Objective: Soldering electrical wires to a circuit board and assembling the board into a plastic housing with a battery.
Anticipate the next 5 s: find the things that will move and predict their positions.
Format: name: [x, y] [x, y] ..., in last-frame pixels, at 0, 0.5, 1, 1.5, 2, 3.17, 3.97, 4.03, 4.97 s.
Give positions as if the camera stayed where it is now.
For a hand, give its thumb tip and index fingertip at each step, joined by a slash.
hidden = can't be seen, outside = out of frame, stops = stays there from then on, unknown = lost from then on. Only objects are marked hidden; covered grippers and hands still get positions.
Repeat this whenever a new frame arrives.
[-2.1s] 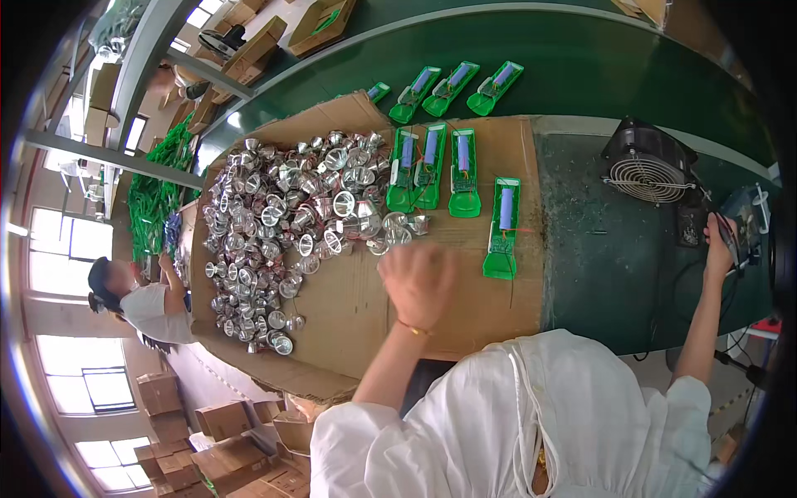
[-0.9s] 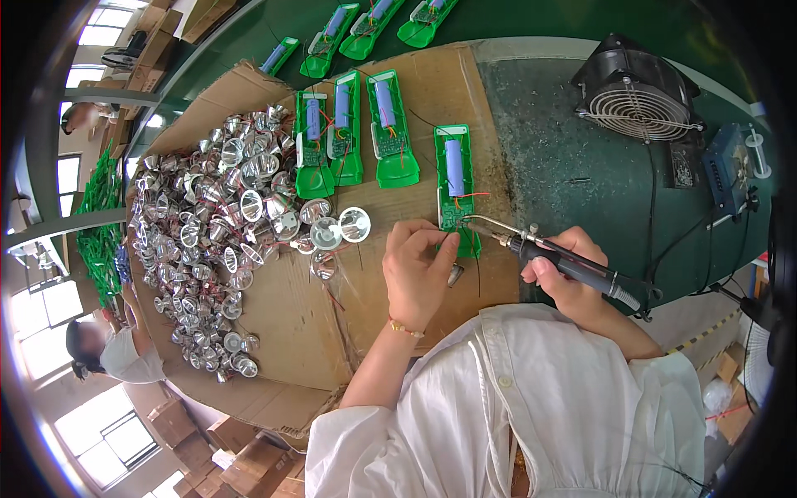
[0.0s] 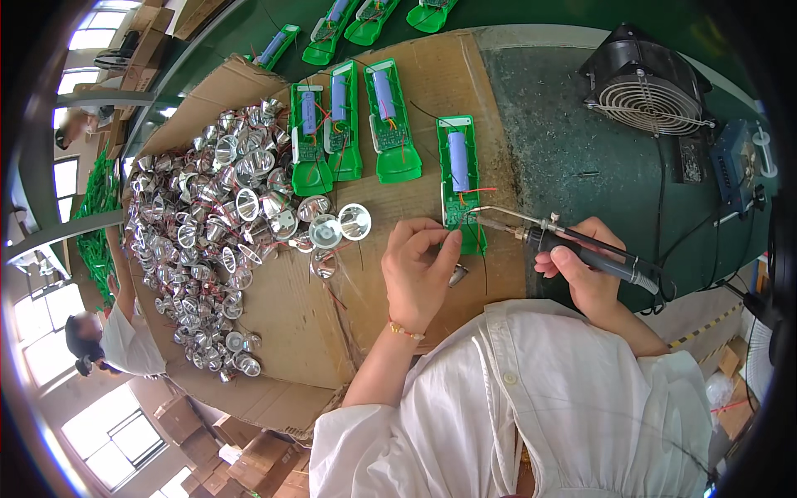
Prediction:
soldering iron with solder feeder: [573, 250] [558, 249] [569, 249] [602, 245] [623, 235] [612, 240] [561, 266] [561, 264] [573, 266]
green housing with battery and circuit board: [461, 184] [461, 184] [461, 184] [461, 182] [525, 69] [562, 2] stops
silver reflector cup with wires: [457, 274] hidden hidden hidden hidden [526, 2] stops
silver reflector cup with wires: [354, 222] [354, 222] [354, 222] [354, 222] [354, 222] [354, 222] [450, 279] stops
left hand: [454, 233]/[447, 234] [446, 225]/[444, 229] [449, 224]/[445, 231] [472, 223]/[440, 229] [519, 119]/[476, 124] [341, 272]/[330, 258] [450, 235]/[445, 240] [452, 232]/[447, 238] [450, 234]/[436, 236]
right hand: [557, 245]/[563, 238] [540, 245]/[548, 241] [554, 241]/[559, 238] [594, 241]/[598, 238] [608, 228]/[613, 226] [600, 238]/[604, 229] [540, 264]/[549, 256] [539, 259]/[548, 253] [558, 261]/[566, 255]

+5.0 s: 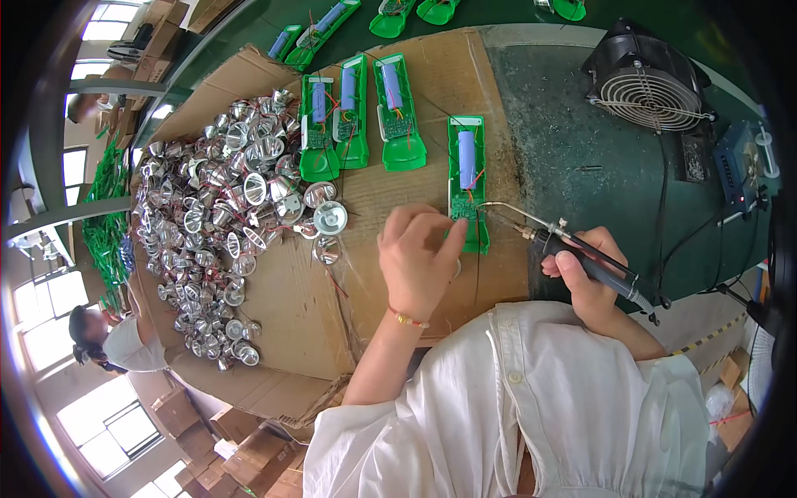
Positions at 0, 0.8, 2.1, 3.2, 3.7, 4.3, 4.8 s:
soldering iron with solder feeder: [578, 256] [576, 261] [572, 263] [614, 236] [616, 227] [614, 244] [596, 266]
green housing with battery and circuit board: [438, 9] [438, 9] [438, 9] outside [477, 39] [478, 179] [478, 179]
silver reflector cup with wires: [455, 268] [453, 268] [466, 272] [548, 21] stops
silver reflector cup with wires: [326, 249] [326, 249] [326, 249] [326, 249] [326, 249] [326, 249] [389, 236]
left hand: [455, 223]/[442, 223] [441, 232]/[435, 230] [465, 229]/[458, 231] [516, 18]/[494, 16] [491, 99]/[481, 104] [307, 270]/[302, 261] [391, 240]/[386, 234]
right hand: [563, 251]/[570, 246] [558, 258]/[567, 249] [551, 258]/[560, 252] [593, 228]/[603, 225] [599, 223]/[607, 219] [600, 237]/[605, 229] [578, 263]/[585, 254]

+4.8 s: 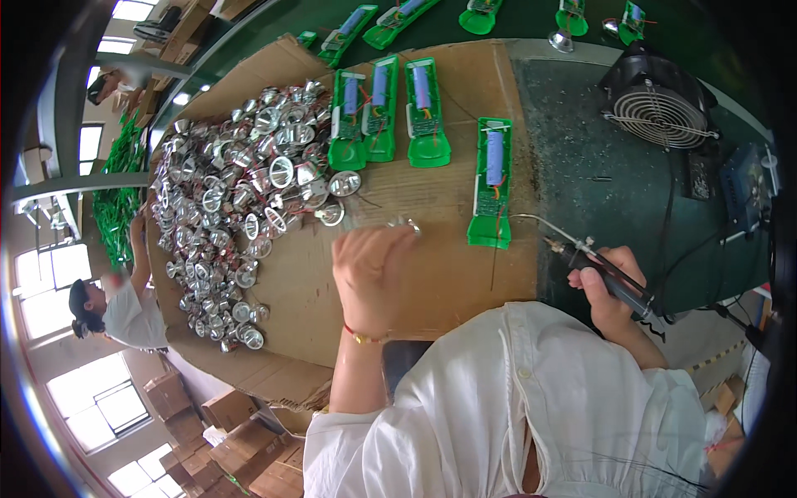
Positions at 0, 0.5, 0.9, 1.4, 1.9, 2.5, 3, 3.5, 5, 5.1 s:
soldering iron with solder feeder: [600, 270] [581, 264] [575, 256] [586, 258] [597, 259] [588, 265] [582, 264] [592, 265] [611, 255] [609, 250]
green housing with battery and circuit board: [492, 183] [492, 183] [492, 183] [492, 183] [492, 183] [485, 184] [589, 2] stops
green housing with battery and circuit board: [481, 12] [481, 12] [481, 12] [481, 12] [481, 12] hidden hidden hidden [523, 6] [516, 23]
silver reflector cup with wires: [406, 229] [474, 267] [474, 265] [475, 265] [470, 260] [461, 254] hidden hidden [575, 21] [575, 21]
left hand: [407, 234]/[403, 228] [478, 222]/[470, 222] [478, 217]/[467, 221] [477, 215]/[467, 217] [471, 244]/[452, 240] [463, 223]/[460, 221] [485, 233]/[482, 230] [486, 232]/[481, 235] [507, 20]/[501, 24] [497, 38]/[492, 45]
right hand: [583, 267]/[590, 258] [560, 262]/[570, 251] [556, 251]/[564, 245] [566, 249]/[571, 242] [581, 250]/[587, 244] [570, 259]/[577, 251] [562, 258]/[570, 251] [572, 260]/[581, 250] [582, 247]/[594, 238] [584, 241]/[594, 233]

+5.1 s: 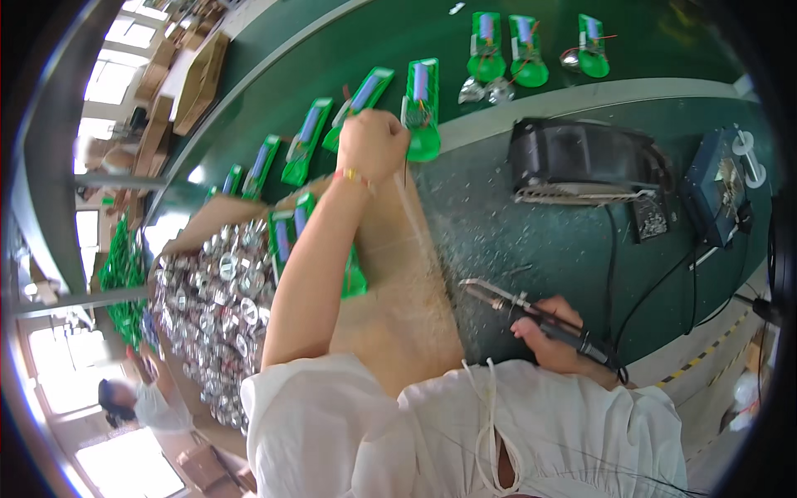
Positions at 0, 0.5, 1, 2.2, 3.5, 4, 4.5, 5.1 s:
soldering iron with solder feeder: [548, 324] [559, 307] [531, 351] [507, 359] [516, 350] [547, 327] [553, 321] [557, 295]
green housing with battery and circuit board: [421, 110] [478, 81] stops
green housing with battery and circuit board: [357, 108] [357, 108] [357, 108] [357, 108] [357, 108] [357, 108] [416, 73] [426, 270]
silver reflector cup with wires: [339, 366] [339, 366] [378, 375] [411, 367] [418, 359] [445, 127] stops
left hand: [405, 134]/[404, 141] [347, 361]/[347, 374] [374, 330]/[376, 329] [416, 327]/[410, 331] [414, 321]/[410, 330] [403, 328]/[402, 329] [422, 82]/[400, 65] [421, 323]/[390, 280]
right hand: [520, 321]/[531, 309] [543, 301]/[549, 293] [515, 346]/[524, 335] [492, 353]/[500, 344] [498, 345]/[506, 336] [531, 324]/[538, 315] [528, 314]/[537, 306] [546, 292]/[549, 284]

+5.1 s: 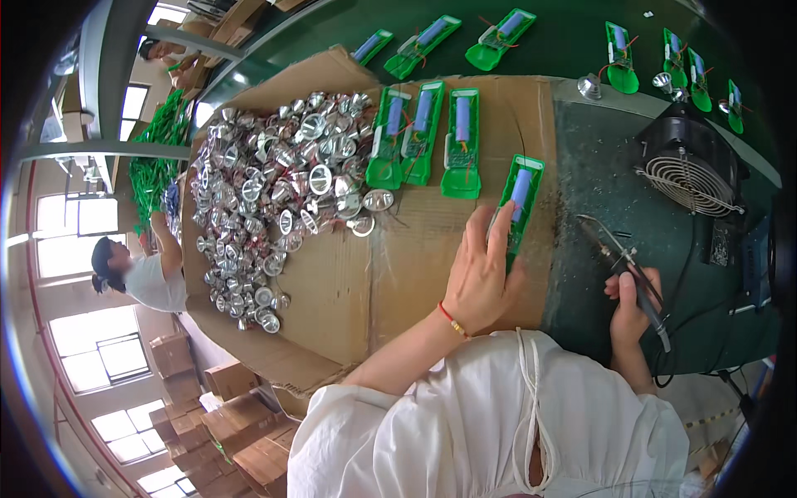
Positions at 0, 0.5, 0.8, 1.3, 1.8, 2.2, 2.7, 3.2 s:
soldering iron with solder feeder: [633, 280] [614, 303] [601, 317] [579, 320] [571, 307] [576, 311] stops
silver reflector cup with wires: [377, 199] [400, 246] [417, 279] [460, 291] hidden hidden hidden hidden
left hand: [512, 257]/[507, 198] [394, 208]/[394, 208] [428, 253]/[424, 250] [475, 264]/[468, 264] [482, 261]/[476, 262] [483, 260]/[477, 263] [489, 270]/[486, 265] [497, 261]/[491, 257]
right hand: [626, 273]/[628, 267] [605, 293]/[610, 287] [590, 309]/[599, 302] [561, 312]/[572, 305] [554, 295]/[563, 293] unknown

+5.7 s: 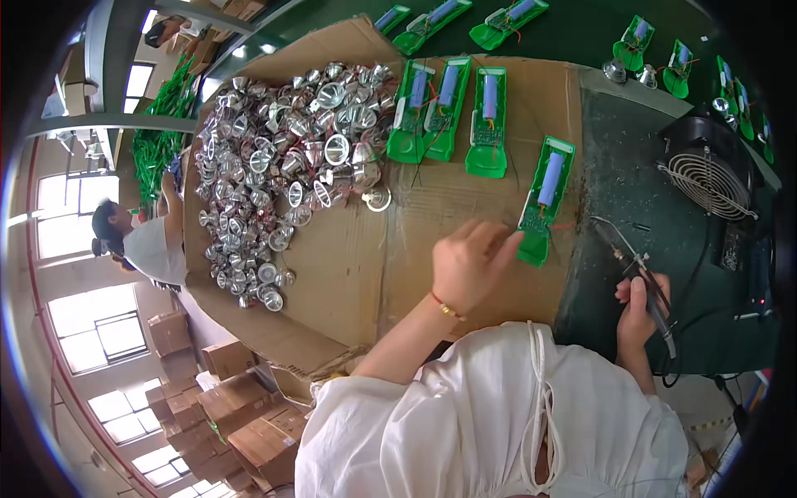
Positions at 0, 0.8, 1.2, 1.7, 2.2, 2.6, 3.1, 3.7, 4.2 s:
soldering iron with solder feeder: [643, 281] [606, 303] [601, 307] [602, 306] [616, 313] [617, 312] [610, 308] [615, 299] [638, 300]
silver reflector cup with wires: hidden [491, 277] [499, 278] [508, 279] [509, 279] [507, 279] [507, 275] [506, 276] [496, 273]
left hand: [506, 228]/[497, 230] [499, 242]/[499, 238] [526, 238]/[519, 238] [528, 240]/[521, 240] [529, 239]/[522, 239] [526, 241]/[521, 239] [520, 238]/[512, 240] [520, 237]/[513, 240] [511, 226]/[506, 237]
right hand: [637, 277]/[639, 273] [592, 295]/[602, 288] [586, 295]/[597, 290] [589, 294]/[597, 293] [603, 299]/[610, 293] [606, 298]/[611, 293] [594, 293]/[601, 288] [601, 284]/[607, 282] [631, 288]/[633, 285]

